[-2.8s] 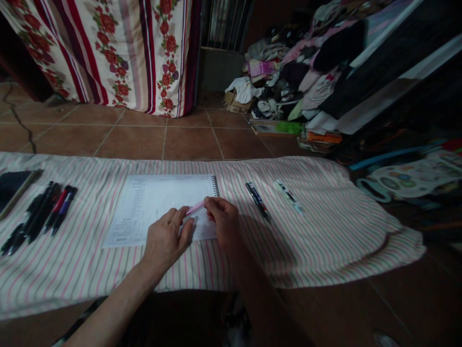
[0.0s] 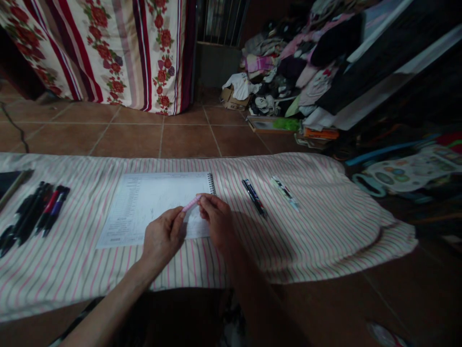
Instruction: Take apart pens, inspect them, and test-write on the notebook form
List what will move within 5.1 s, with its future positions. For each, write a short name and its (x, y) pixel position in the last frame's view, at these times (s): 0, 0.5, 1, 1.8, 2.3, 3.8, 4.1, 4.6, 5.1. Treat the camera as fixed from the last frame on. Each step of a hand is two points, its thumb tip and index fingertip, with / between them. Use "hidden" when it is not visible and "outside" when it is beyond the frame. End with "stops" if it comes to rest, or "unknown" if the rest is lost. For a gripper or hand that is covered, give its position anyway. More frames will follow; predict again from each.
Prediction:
pink pen lower barrel: (191, 203) (192, 206) (193, 206) (192, 205) (193, 206) (196, 203) (197, 203) (201, 200) (208, 198)
right hand: (200, 196)/(197, 198) (200, 197)/(197, 198) (201, 198)/(200, 200) (201, 196)/(199, 201) (202, 196)/(200, 199) (205, 193)/(204, 198) (206, 192)/(205, 198) (210, 191)/(208, 196) (217, 190)/(214, 196)

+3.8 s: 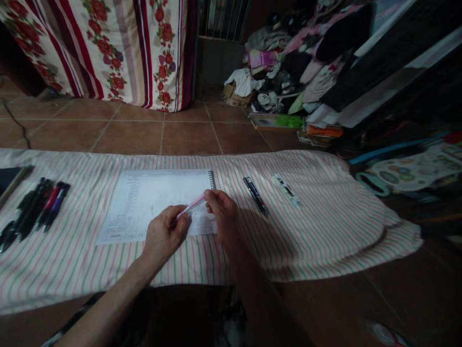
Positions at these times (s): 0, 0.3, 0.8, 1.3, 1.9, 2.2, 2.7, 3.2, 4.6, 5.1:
pink pen lower barrel: (196, 200) (197, 201) (202, 198) (209, 195) (215, 192) (221, 192) (226, 192) (228, 190) (219, 189) (220, 196)
right hand: (206, 190)/(205, 195) (206, 189)/(205, 195) (211, 188)/(209, 194) (217, 187)/(215, 193) (224, 186)/(219, 194) (228, 186)/(224, 192) (234, 188)/(233, 190) (232, 192)/(234, 191) (221, 195)/(221, 192) (224, 200)/(221, 197)

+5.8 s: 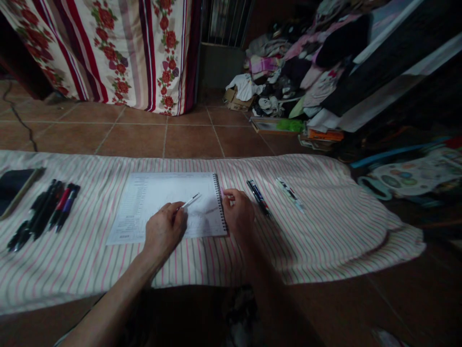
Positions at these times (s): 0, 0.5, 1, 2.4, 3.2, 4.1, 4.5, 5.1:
left hand: (181, 210)/(185, 206) (180, 209)/(184, 206) (182, 211)/(187, 207) (180, 213)/(184, 210) (170, 210)/(175, 206) (171, 211)/(176, 207) (173, 210)/(177, 206) (185, 210)/(189, 206)
right hand: (228, 197)/(224, 193) (198, 201)/(198, 198) (199, 196)/(198, 198) (203, 194)/(202, 197) (199, 200)/(195, 198) (199, 204)/(198, 199) (208, 195)/(207, 192) (190, 203)/(190, 210)

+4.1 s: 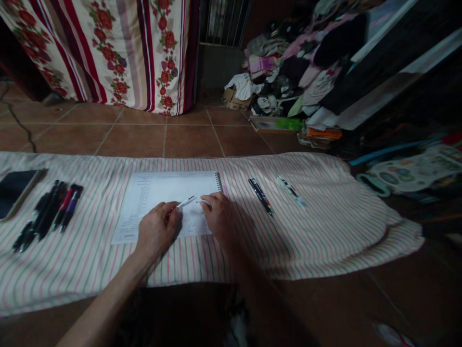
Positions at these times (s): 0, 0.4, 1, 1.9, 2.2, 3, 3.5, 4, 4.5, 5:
pink pen body with clip: hidden hidden hidden (183, 209) (181, 207) (178, 207) (172, 204) (176, 204) (180, 209) (180, 210)
white pen ink refill: (186, 201) (186, 201) (196, 200) (201, 201) (206, 197) (215, 195) (216, 194) (214, 193) (209, 197) (205, 198)
left hand: (175, 210)/(179, 206) (177, 208)/(181, 205) (189, 208)/(192, 205) (188, 209)/(190, 206) (184, 210)/(185, 204) (179, 209)/(183, 206) (174, 206)/(177, 200) (179, 207)/(180, 201) (188, 209)/(188, 204) (182, 211)/(187, 209)
right hand: (202, 203)/(201, 198) (211, 194)/(210, 190) (194, 202)/(194, 209) (212, 191)/(211, 198) (218, 189)/(217, 195) (224, 188)/(222, 194) (224, 188)/(222, 193) (221, 187)/(220, 194) (217, 189)/(215, 195) (214, 190)/(213, 197)

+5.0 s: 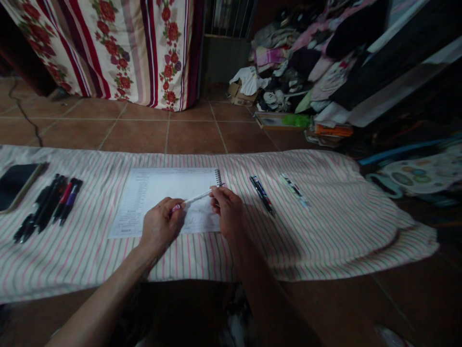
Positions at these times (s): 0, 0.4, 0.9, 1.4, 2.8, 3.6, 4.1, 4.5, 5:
pink pen body with clip: (178, 206) (177, 206) (179, 207) (180, 207) (180, 207) (166, 201) (170, 199) stops
white pen ink refill: (203, 195) (203, 196) (202, 196) (214, 191) (216, 191) (213, 190) (211, 188) stops
left hand: (179, 207)/(185, 206) (180, 208)/(185, 207) (181, 207)/(188, 208) (181, 208)/(187, 207) (186, 209)/(185, 203) (169, 201)/(170, 191) (173, 199)/(178, 191) (175, 198)/(176, 196) (177, 202)/(178, 197)
right hand: (212, 187)/(211, 194) (211, 187)/(211, 194) (205, 189)/(205, 197) (213, 186)/(213, 196) (212, 190)/(211, 196) (209, 188)/(208, 194) (206, 185)/(204, 192) stops

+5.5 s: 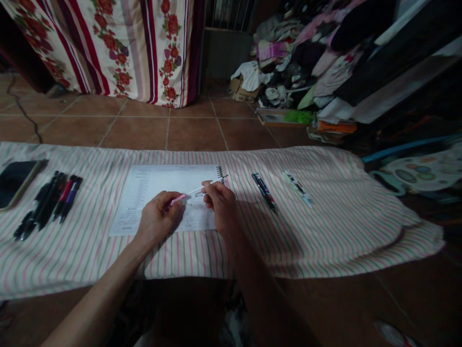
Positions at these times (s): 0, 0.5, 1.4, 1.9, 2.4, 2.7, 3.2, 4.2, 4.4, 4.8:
pink pen body with clip: (178, 199) (176, 198) (170, 198) (168, 198) (162, 200) stops
white pen ink refill: (209, 185) (210, 185) (214, 186) (215, 186) (215, 188) (215, 194) (211, 203) (208, 208) (208, 208) (204, 197)
left hand: (179, 202)/(182, 198) (178, 200)/(181, 198) (169, 200)/(173, 194) (178, 203)/(180, 199) (184, 206)/(187, 201) (188, 207)/(189, 205) (187, 205)/(187, 206) (206, 216)/(202, 219) (202, 214)/(200, 220) (157, 199)/(161, 197)
right hand: (205, 183)/(202, 189) (206, 183)/(204, 190) (211, 184)/(209, 190) (212, 183)/(210, 189) (213, 185)/(210, 191) (211, 193)/(210, 201) (209, 199)/(210, 211) (210, 199)/(211, 208) (208, 197)/(210, 210) (199, 196)/(200, 196)

